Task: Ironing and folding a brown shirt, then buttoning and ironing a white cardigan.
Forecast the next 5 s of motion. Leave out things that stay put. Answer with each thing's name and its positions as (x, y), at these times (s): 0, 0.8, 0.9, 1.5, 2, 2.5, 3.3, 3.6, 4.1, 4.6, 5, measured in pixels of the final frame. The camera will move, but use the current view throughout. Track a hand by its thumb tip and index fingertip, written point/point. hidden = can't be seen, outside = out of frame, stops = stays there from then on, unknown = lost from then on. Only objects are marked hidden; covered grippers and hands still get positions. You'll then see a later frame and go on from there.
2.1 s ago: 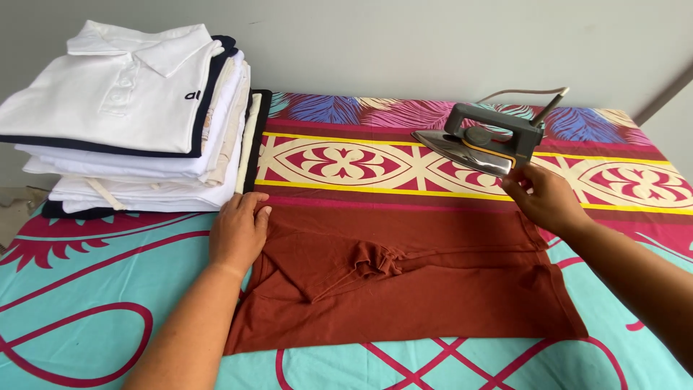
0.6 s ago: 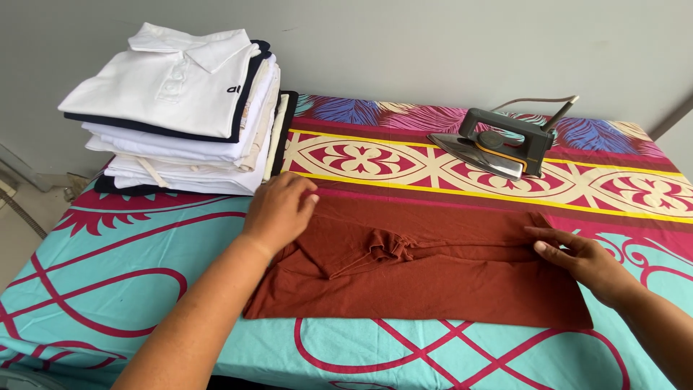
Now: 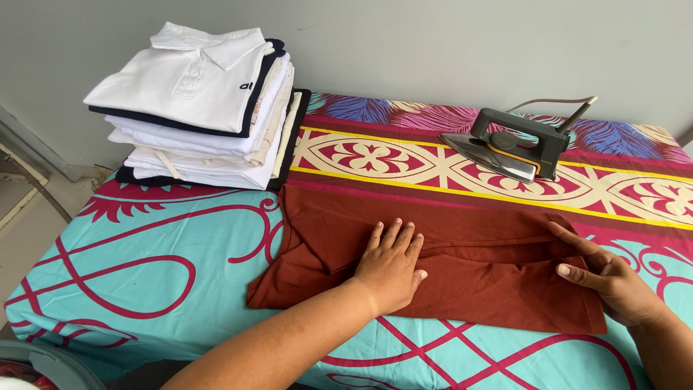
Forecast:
brown shirt: (428, 263) (462, 246) (463, 244) (428, 253) (381, 254) (372, 253) (379, 249) stops
left hand: (426, 272)/(421, 235) (497, 239)/(472, 199) (493, 214)/(461, 191) (362, 175)/(390, 167) (338, 213)/(330, 198) (323, 216)/(313, 196) (366, 302)/(344, 216) (378, 293)/(359, 214) (391, 256)/(366, 199) (379, 262)/(363, 198) (384, 278)/(371, 201)
right hand: (560, 267)/(550, 225) (604, 213)/(589, 155) (601, 210)/(587, 146) (451, 187)/(451, 133) (355, 182)/(351, 147) (388, 246)/(391, 206) (398, 304)/(386, 223) (394, 243)/(396, 209) (396, 241)/(397, 204) (388, 288)/(383, 228) (385, 281)/(379, 230)

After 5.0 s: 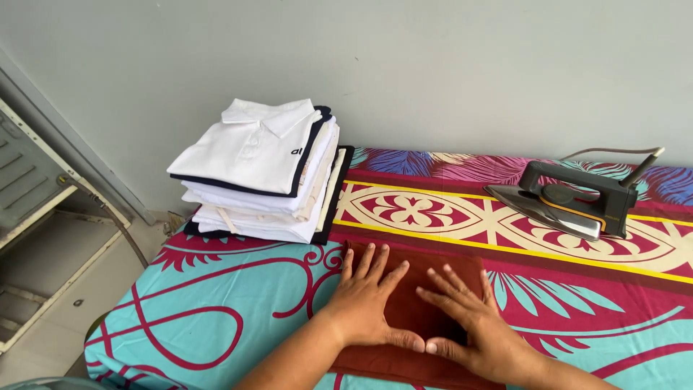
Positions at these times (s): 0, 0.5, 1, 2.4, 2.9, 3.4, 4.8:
brown shirt: (414, 312) (414, 312) (420, 315) (408, 268) (417, 211) (418, 266) (414, 264)
left hand: (420, 348)/(408, 260) (428, 329)/(409, 259) (441, 267)/(433, 245) (351, 195)/(352, 195) (360, 236)/(360, 233) (405, 267)/(396, 239) (377, 258)/(349, 245)
right hand: (424, 348)/(416, 291) (436, 306)/(435, 261) (474, 261)/(481, 239) (523, 232)/(514, 212) (493, 238)/(485, 224) (441, 260)/(434, 240) (416, 261)/(416, 234)

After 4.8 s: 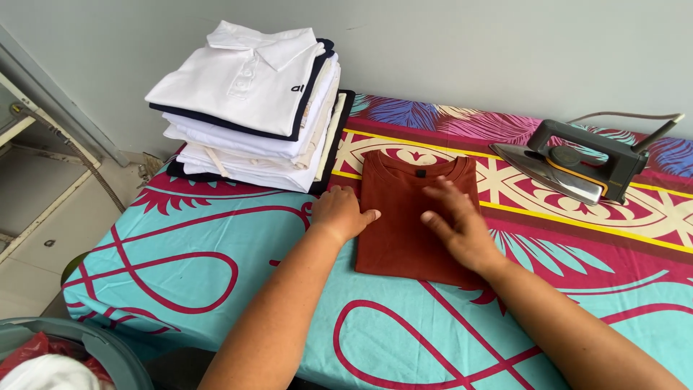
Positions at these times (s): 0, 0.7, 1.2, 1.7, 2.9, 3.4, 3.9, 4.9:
brown shirt: (419, 220) (423, 223) (423, 224) (422, 223) (307, 80) (256, 74) (230, 70) (230, 70)
left hand: (379, 212)/(348, 198) (387, 213)/(361, 206) (377, 214)/(362, 202) (379, 209)/(373, 205) (242, 59)/(258, 38) (205, 77)/(191, 62) (254, 56)/(228, 40) (259, 326)/(257, 294)
right hand: (422, 216)/(423, 189) (466, 198)/(483, 181) (460, 197)/(471, 191) (478, 190)/(476, 187) (371, 70)/(370, 51) (300, 60)/(308, 60) (283, 56)/(295, 21) (282, 285)/(266, 269)

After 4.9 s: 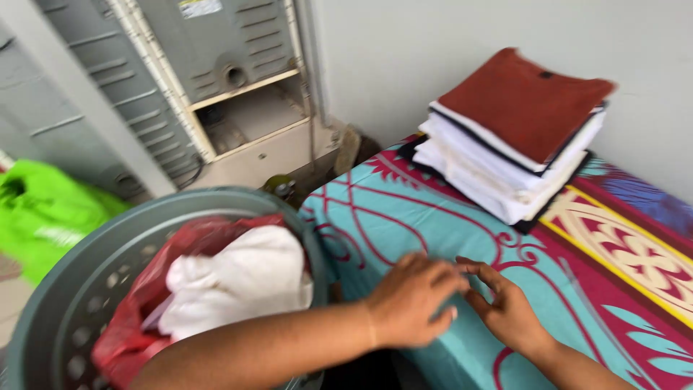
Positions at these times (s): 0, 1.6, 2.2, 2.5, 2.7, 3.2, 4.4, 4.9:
white cardigan: (240, 282) (229, 175) outside (621, 331) (632, 336) (618, 335) (615, 342) outside
left hand: (455, 311)/(465, 286) (145, 154)/(139, 127) (689, 171)/outside (535, 319)/(566, 266) (541, 308)/(519, 236) (518, 317)/(533, 290) (550, 341)/(526, 287) (687, 183)/(635, 150)
right hand: (463, 290)/(455, 269) (409, 318)/(393, 303) unknown

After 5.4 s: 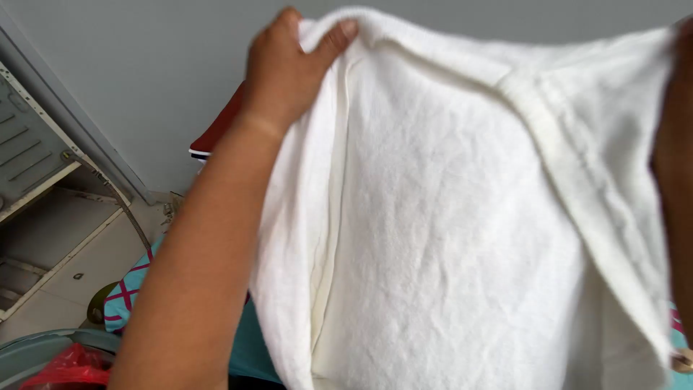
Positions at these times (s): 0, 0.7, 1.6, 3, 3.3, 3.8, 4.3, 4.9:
white cardigan: (455, 206) (431, 270) (423, 267) (429, 270) (426, 268) (425, 262) stops
left hand: (357, 46)/(319, 60) (361, 273)/(345, 269) (351, 269)/(355, 264) (399, 254)/(403, 249) (408, 253)/(406, 255) (407, 262)/(415, 261) (417, 271)/(415, 264) (426, 279)/(421, 267)
right hand: (651, 50)/(657, 43) (509, 314)/(500, 291) (428, 283)/(414, 250) (439, 264)/(426, 258) (427, 273)/(423, 260) (424, 276)/(417, 266) (423, 279)/(421, 269) (422, 273)/(417, 263)

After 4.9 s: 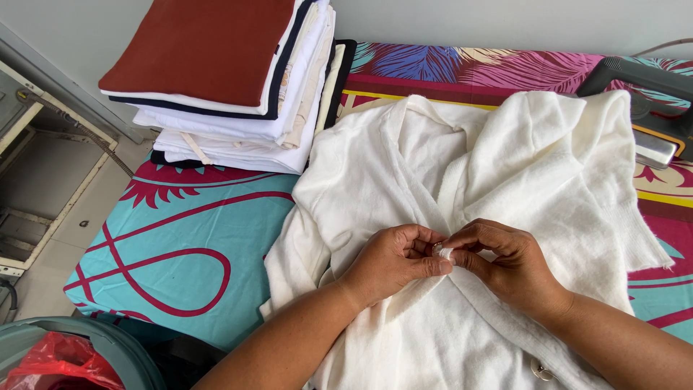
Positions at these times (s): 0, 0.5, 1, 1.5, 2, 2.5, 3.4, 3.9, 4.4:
white cardigan: (455, 233) (456, 228) (466, 247) (466, 253) (457, 262) (453, 259) (457, 268) stops
left hand: (453, 266)/(446, 242) (436, 232)/(440, 228) (383, 351)/(369, 314) (298, 310)/(319, 310) (271, 343)/(322, 315) (334, 345)/(319, 347) outside/(441, 355) (439, 338)/(445, 339) (446, 341)/(444, 325)
right hand: (447, 255)/(442, 243) (450, 254)/(444, 248) (522, 354)/(523, 334) (557, 377)/(538, 360) (554, 367)/(533, 347) (539, 360)/(512, 340) (453, 375)/(455, 355) (465, 348)/(455, 332) (460, 335)/(464, 330)

